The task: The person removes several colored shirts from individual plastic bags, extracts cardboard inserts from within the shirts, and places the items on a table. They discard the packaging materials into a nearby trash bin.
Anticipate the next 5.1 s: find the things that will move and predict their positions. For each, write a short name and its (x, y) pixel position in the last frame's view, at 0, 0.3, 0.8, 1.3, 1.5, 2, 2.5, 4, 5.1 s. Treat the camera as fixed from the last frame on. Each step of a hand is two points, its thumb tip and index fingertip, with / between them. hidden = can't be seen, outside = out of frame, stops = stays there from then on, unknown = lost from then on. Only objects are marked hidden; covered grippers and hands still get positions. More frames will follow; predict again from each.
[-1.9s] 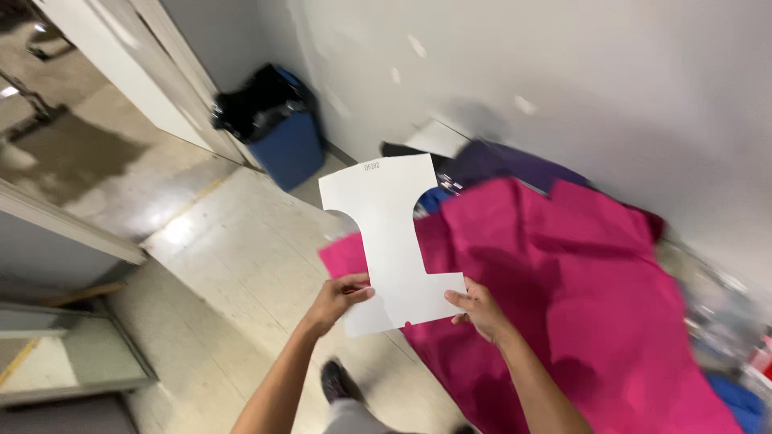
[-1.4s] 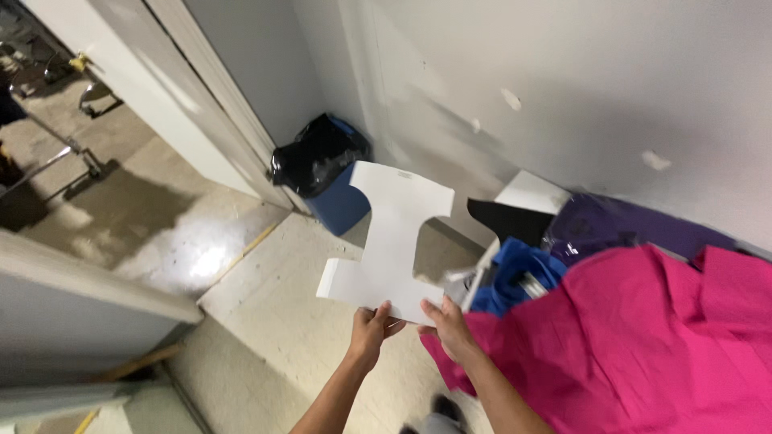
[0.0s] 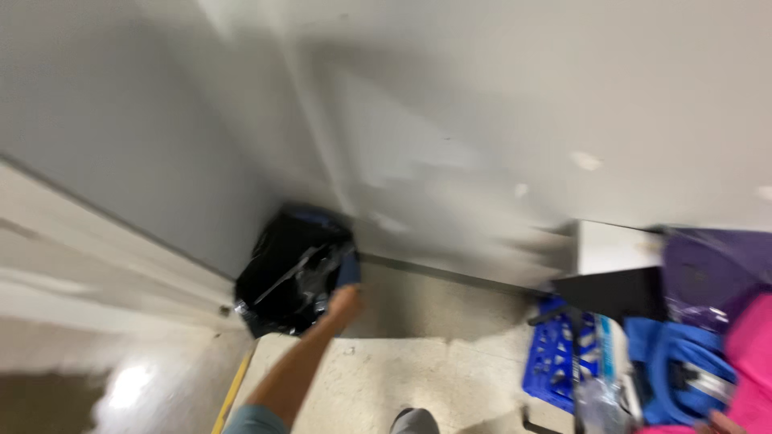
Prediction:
purple shirt: (718, 271) (718, 271) (726, 254) (738, 252) outside outside outside outside outside
clear plastic shirt bag: (718, 271) (718, 271) (726, 254) (738, 252) outside outside outside outside outside
left hand: (356, 291)/(353, 290) (537, 301)/(552, 299) (665, 277)/(649, 278) (641, 265)/(645, 276) outside/(758, 247) outside outside outside outside
right hand: (661, 397)/(666, 384) (723, 401)/(736, 391) outside/(721, 425) outside outside outside outside outside outside

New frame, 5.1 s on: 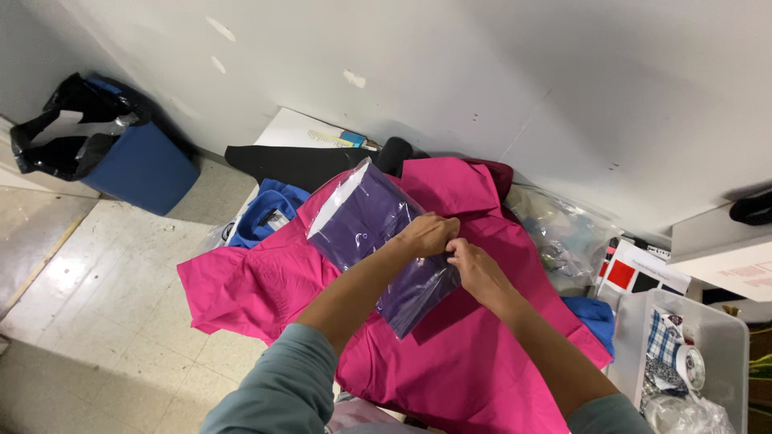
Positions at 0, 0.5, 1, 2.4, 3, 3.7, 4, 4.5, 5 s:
purple shirt: (384, 245) (387, 250) (391, 258) (411, 254) (398, 257) (404, 240) (400, 248) (402, 239) (404, 236)
clear plastic shirt bag: (384, 245) (386, 251) (388, 261) (401, 262) (391, 271) (400, 256) (402, 261) (410, 257) (399, 247)
left hand: (454, 239)/(452, 238) (462, 236)/(455, 235) (458, 229)/(452, 229) (388, 294)/(389, 245) (388, 280)/(403, 263) (383, 246)/(400, 236) (397, 251)/(409, 241) (382, 261)/(396, 239) (368, 272)/(354, 223)
right hand: (448, 260)/(449, 253) (450, 281)/(456, 277) (435, 285)/(435, 276) (426, 215)/(426, 219) (430, 263)/(431, 261) (448, 266)/(444, 265) (435, 279)/(432, 268) (451, 283)/(439, 282) (430, 241)/(435, 225)

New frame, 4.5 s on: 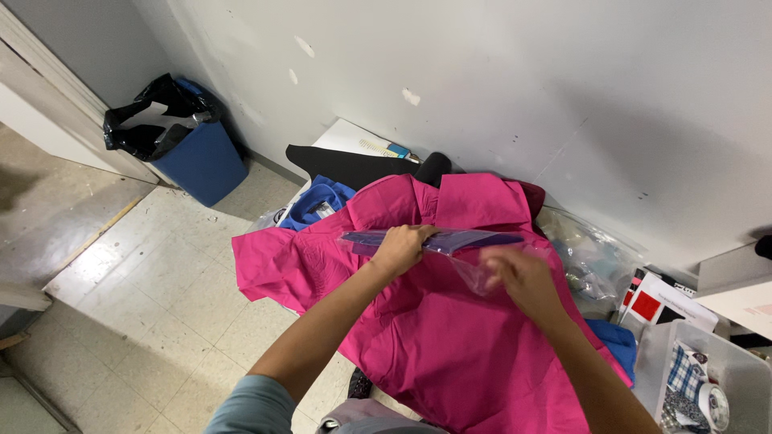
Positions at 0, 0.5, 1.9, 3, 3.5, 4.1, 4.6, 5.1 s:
purple shirt: (437, 241) (441, 234) (467, 273) stops
clear plastic shirt bag: (449, 246) (441, 233) (223, 281) (252, 388) (263, 335) (259, 311) (253, 317) (250, 314)
left hand: (420, 252)/(435, 233) (411, 251)/(405, 207) (123, 331)/(132, 326) outside (149, 372)/(159, 369) (146, 339)/(158, 338) (141, 349)/(153, 348) (138, 347)/(150, 349)
right hand: (486, 265)/(475, 265) (470, 230)/(475, 217) (483, 332)/(474, 306) (411, 255)/(405, 246) (413, 213)/(411, 215) (457, 212)/(458, 214) (459, 214)/(465, 214) (457, 207)/(461, 210)

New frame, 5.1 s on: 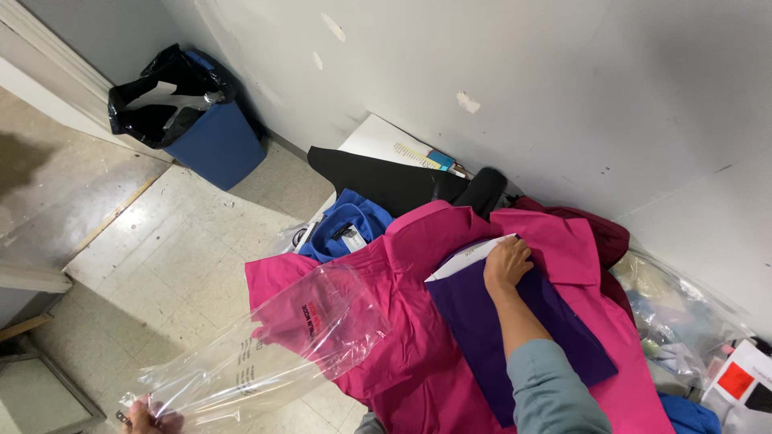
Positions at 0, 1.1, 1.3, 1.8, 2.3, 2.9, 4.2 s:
purple shirt: (519, 323) (519, 323) (519, 323) (504, 326) (504, 327) (515, 325) (548, 376)
clear plastic shirt bag: (263, 350) (272, 331) (263, 358) (296, 372) (316, 362) (302, 363) (321, 353)
left hand: (138, 396)/(152, 398) (148, 380)/(159, 377) (136, 414)/(148, 410) (161, 415)/(175, 412) (181, 387)/(198, 385) (163, 386)/(184, 388) (193, 337)/(240, 343)
right hand: (509, 240)/(513, 243) (424, 280)/(429, 275) (422, 277)/(425, 275) (516, 219)/(506, 213) (495, 233)/(496, 232) (490, 268)/(470, 262) (569, 324)/(581, 322)

